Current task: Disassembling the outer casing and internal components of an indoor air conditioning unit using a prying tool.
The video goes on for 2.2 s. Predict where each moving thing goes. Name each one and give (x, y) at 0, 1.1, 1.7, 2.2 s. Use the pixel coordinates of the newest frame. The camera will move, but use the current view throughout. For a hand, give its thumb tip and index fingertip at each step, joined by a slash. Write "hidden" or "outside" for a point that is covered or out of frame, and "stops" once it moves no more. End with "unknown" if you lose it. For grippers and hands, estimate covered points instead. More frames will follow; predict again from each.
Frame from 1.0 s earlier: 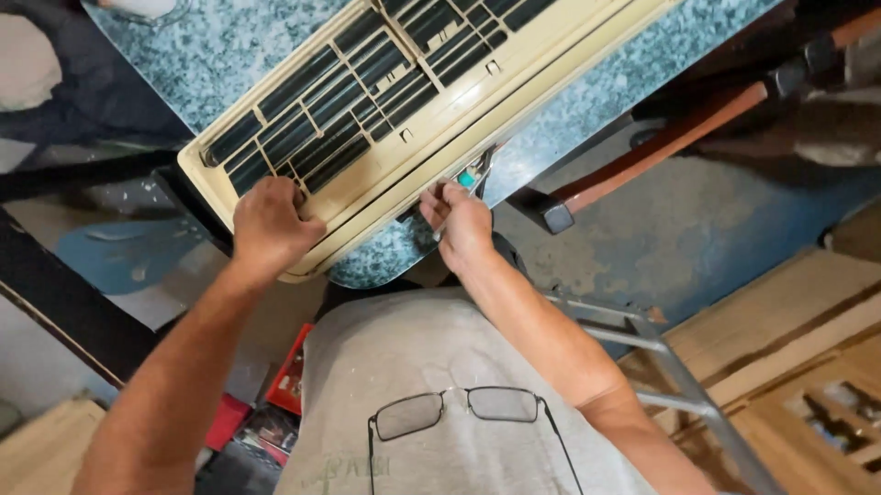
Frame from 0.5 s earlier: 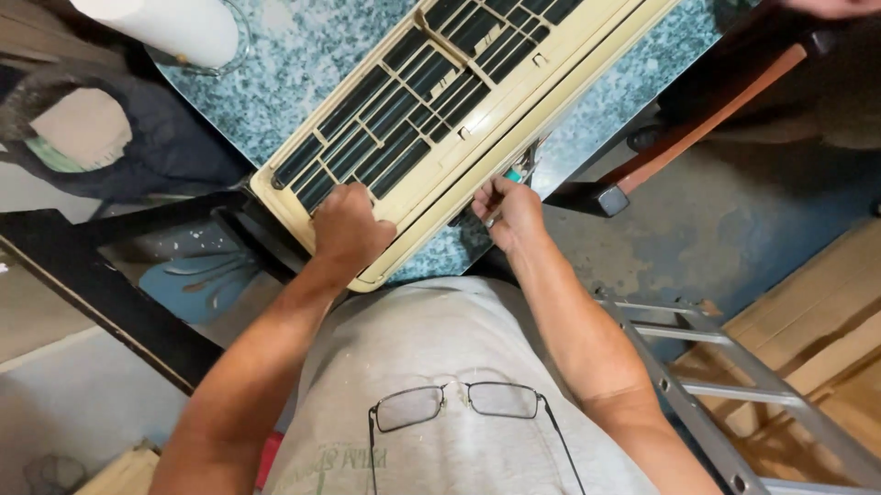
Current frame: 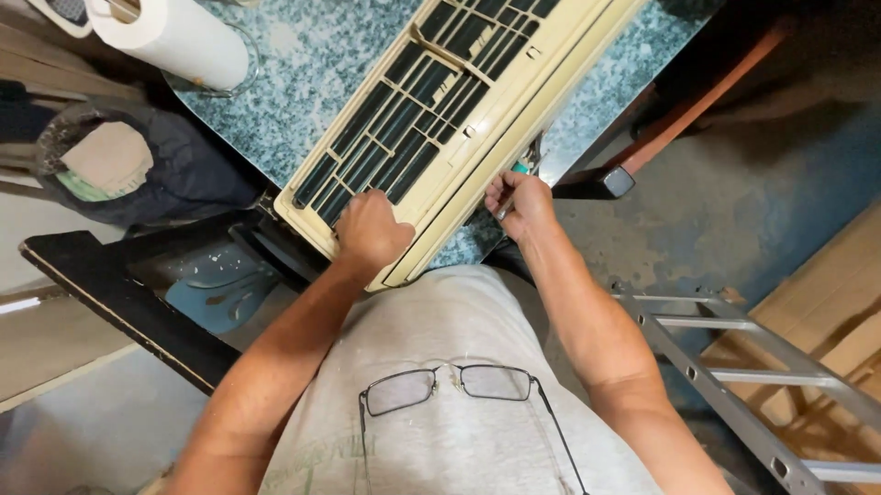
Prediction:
beige air conditioner indoor unit: (457, 102) (449, 122) (434, 134) (438, 137)
thin screwdriver prying tool: (505, 209) (476, 260) (470, 271) (469, 268)
right hand: (505, 177)/(499, 179) (469, 240)/(459, 239) (467, 246)/(458, 250) (461, 247)/(452, 250)

